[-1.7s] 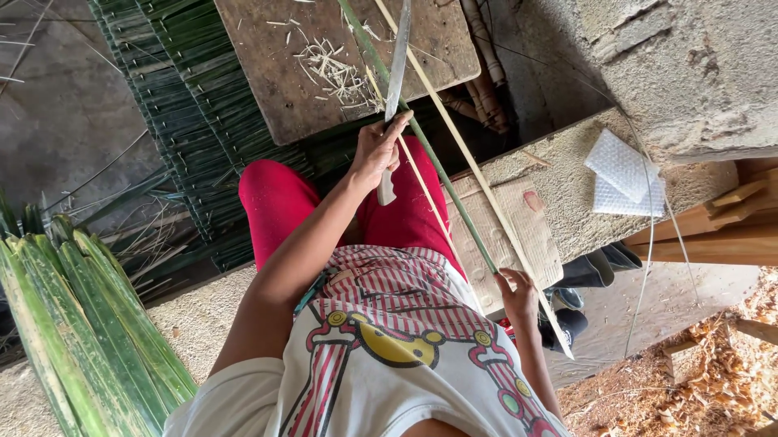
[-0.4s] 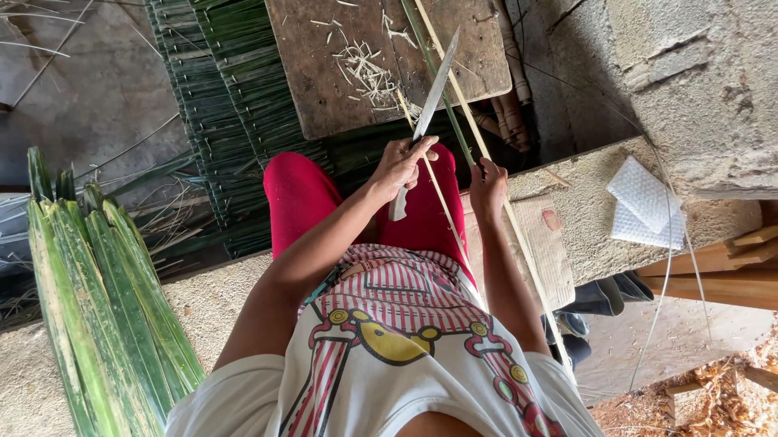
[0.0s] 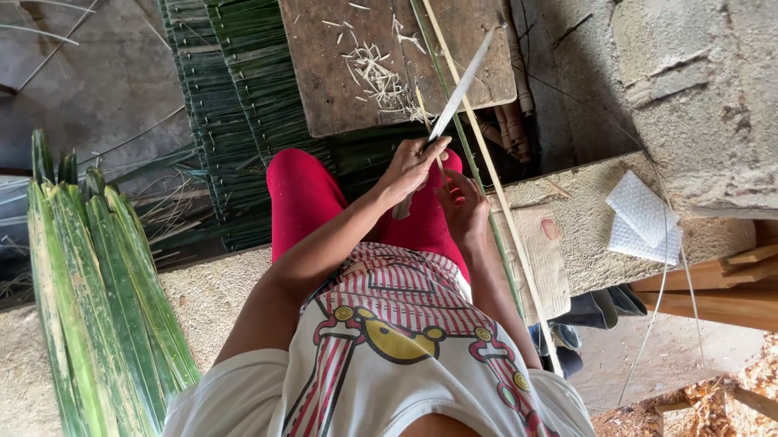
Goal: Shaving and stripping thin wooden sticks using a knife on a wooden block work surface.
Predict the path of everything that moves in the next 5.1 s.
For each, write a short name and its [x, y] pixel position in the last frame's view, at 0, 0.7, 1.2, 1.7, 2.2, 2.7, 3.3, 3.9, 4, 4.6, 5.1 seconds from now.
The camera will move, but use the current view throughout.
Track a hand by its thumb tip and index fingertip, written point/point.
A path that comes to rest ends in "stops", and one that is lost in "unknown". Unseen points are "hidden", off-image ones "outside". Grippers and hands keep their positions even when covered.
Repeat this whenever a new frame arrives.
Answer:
long knife with grey handle: [444, 120] [458, 125] [447, 136] [423, 149] [417, 153] [414, 151] [403, 133] [401, 104] [402, 102] [392, 99] [391, 101]
short thin pale stick: [445, 185] [454, 195] [449, 208] [438, 198] [437, 202] [436, 201] [438, 203] [434, 187] stops
left hand: [446, 131]/[445, 150] [431, 151]/[431, 128] [424, 158]/[429, 131] [404, 163]/[403, 137] [398, 166]/[403, 145] [396, 163]/[394, 149] [394, 145]/[385, 128] [400, 117]/[382, 107] [401, 116]/[382, 106] [391, 112]/[376, 99] [383, 112]/[374, 111]
right hand: [436, 187]/[447, 170] [453, 187]/[444, 181] [434, 155]/[425, 161] [421, 163]/[416, 165] [418, 163]/[415, 169] [414, 155]/[414, 174] [411, 137]/[412, 164] [408, 112]/[413, 146] [408, 110]/[412, 145] [403, 113]/[397, 114] [399, 105]/[396, 116]

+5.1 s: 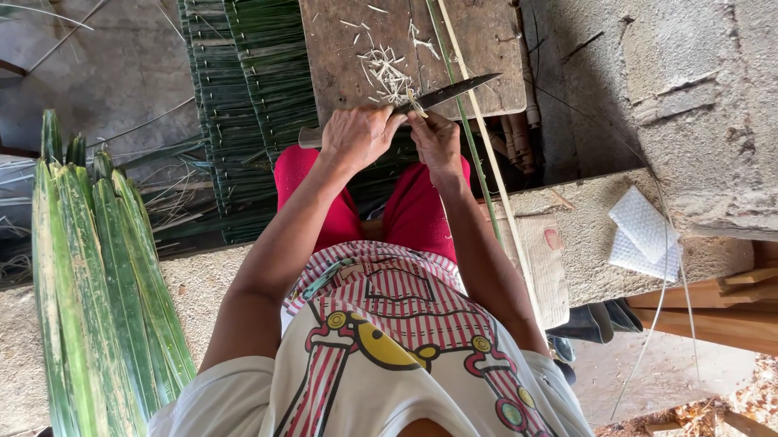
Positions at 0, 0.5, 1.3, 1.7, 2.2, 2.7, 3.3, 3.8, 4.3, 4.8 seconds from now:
long knife with grey handle: [405, 108] [399, 98] [410, 120] [400, 115] [410, 130] [429, 146] [423, 139] [421, 120] [419, 134] [421, 131]
short thin pale stick: [440, 194] [440, 180] [445, 200] [439, 196] [446, 201] [450, 209] [449, 211] [448, 208] stops
left hand: [397, 119]/[387, 116] [396, 108]/[389, 97] [399, 131]/[393, 121] [397, 123]/[388, 112] [399, 142]/[395, 131] [410, 156]/[409, 144] [412, 152]/[406, 134] [411, 136]/[401, 117] [408, 145]/[403, 129] [408, 142]/[405, 127]
right hand: [413, 113]/[409, 123] [416, 112]/[414, 119] [422, 120]/[422, 139] [412, 113]/[416, 134] [421, 143]/[419, 145] [428, 154]/[426, 157] [429, 146]/[429, 163] [426, 129]/[428, 153] [423, 141]/[429, 150] [423, 135]/[426, 155]

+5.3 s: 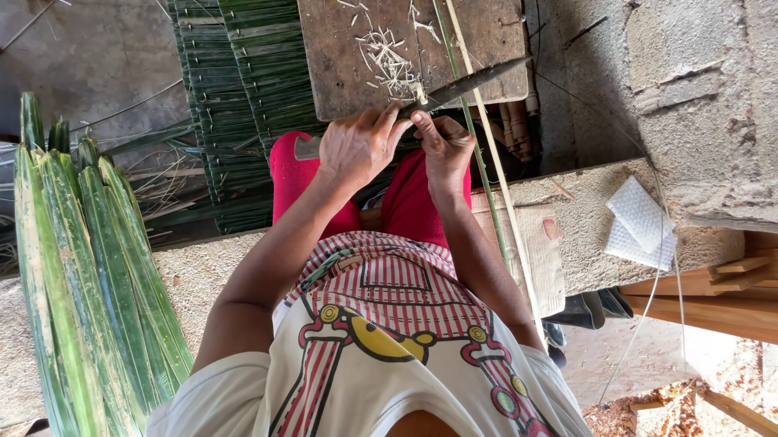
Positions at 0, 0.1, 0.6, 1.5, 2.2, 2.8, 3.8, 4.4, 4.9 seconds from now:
long knife with grey handle: [416, 106] [413, 103] [410, 77] [347, 31] [425, 103] [442, 141] [436, 120] [440, 141] [443, 140]
left hand: [404, 121]/[397, 103] [403, 119]/[396, 100] [401, 92]/[394, 80] [375, 54]/[344, 14] [409, 121]/[388, 70] [423, 153]/[417, 90] [414, 139]/[428, 96] [420, 156]/[422, 94] [424, 157]/[427, 102]
right hand: [417, 113]/[420, 131] [414, 111]/[419, 132] [425, 116]/[423, 118] [434, 143]/[420, 122] [444, 143]/[439, 120] [439, 154]/[430, 136] [437, 149]/[427, 142] [436, 149]/[427, 160] [438, 151]/[433, 178]

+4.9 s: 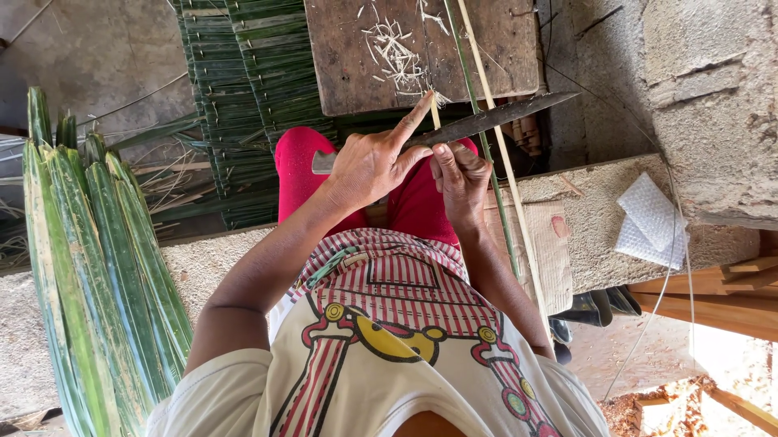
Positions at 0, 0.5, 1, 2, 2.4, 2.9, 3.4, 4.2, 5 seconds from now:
long knife with grey handle: [446, 132] [444, 110] [354, 24] [454, 158] [406, 64] [454, 155] [378, 46] [452, 153] [445, 137]
short thin pale stick: [453, 202] [453, 202] [457, 208] [454, 210] [457, 223] [459, 206] [454, 219] [457, 208] [457, 210]
left hand: [427, 150]/[429, 93] [417, 136]/[433, 101] [353, 63]/[352, 29] [430, 165]/[423, 102] [394, 96]/[353, 27] [426, 166]/[420, 99] [381, 70]/[330, 5] [431, 166]/[423, 96] [425, 152]/[400, 81]
right hand: [442, 144]/[436, 171] [439, 142]/[427, 147] [442, 149]/[434, 142] [447, 170]/[441, 138] [445, 171]/[441, 147] [451, 162]/[452, 137] [442, 170]/[438, 147] [457, 158]/[453, 135] [454, 161]/[452, 143]

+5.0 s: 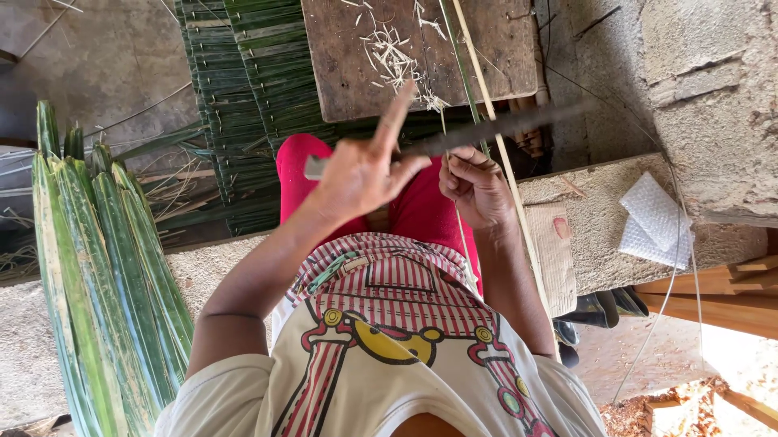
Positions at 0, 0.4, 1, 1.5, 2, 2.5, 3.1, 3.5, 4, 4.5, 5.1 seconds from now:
long knife with grey handle: [445, 141] [448, 160] [446, 158] [386, 55] [462, 157] [461, 155] [465, 148] [419, 66] [458, 141] [444, 96] [464, 152]
left hand: [426, 156]/[400, 86] [430, 164]/[415, 101] [430, 170]/[426, 98] [389, 84]/[336, 14] [441, 172]/[435, 100] [443, 171]/[439, 100] [440, 163]/[440, 100] [404, 99]/[385, 34] [440, 159]/[436, 91] [422, 129]/[418, 87] [447, 170]/[444, 98]
right hand: [455, 164]/[452, 146] [453, 166]/[449, 145] [454, 162]/[449, 140] [449, 168]/[443, 146] [458, 165]/[459, 149] [457, 165]/[457, 153] [454, 166]/[459, 156] [440, 176]/[439, 161] [449, 165]/[450, 152] [454, 165]/[450, 147] [461, 160]/[459, 145]

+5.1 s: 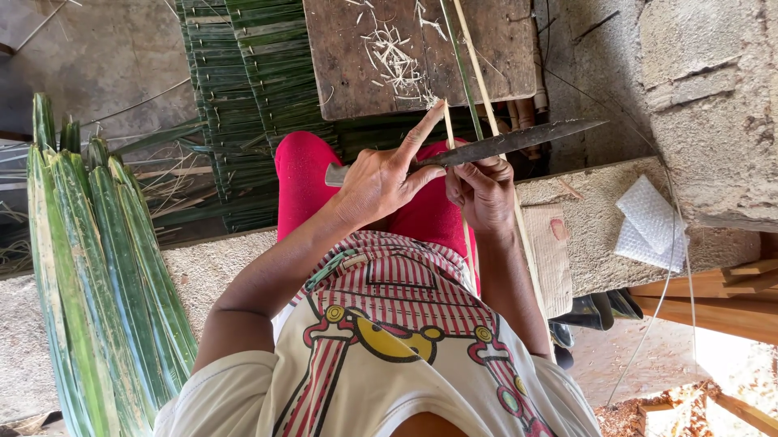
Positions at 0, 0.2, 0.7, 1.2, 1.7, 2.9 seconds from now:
long knife with grey handle: [464, 153] [463, 147] [461, 150] [460, 143] [452, 132] [443, 103]
left hand: [447, 170]/[445, 99] [440, 163]/[440, 101] [439, 165]/[438, 101] [436, 162]/[436, 100] [424, 152]/[424, 96] [413, 141]/[419, 102]
right hand: [461, 161]/[459, 146] [461, 163]/[461, 150] [459, 161]/[458, 149] [456, 162]/[455, 152] [458, 159]/[457, 148] [446, 166]/[445, 152]

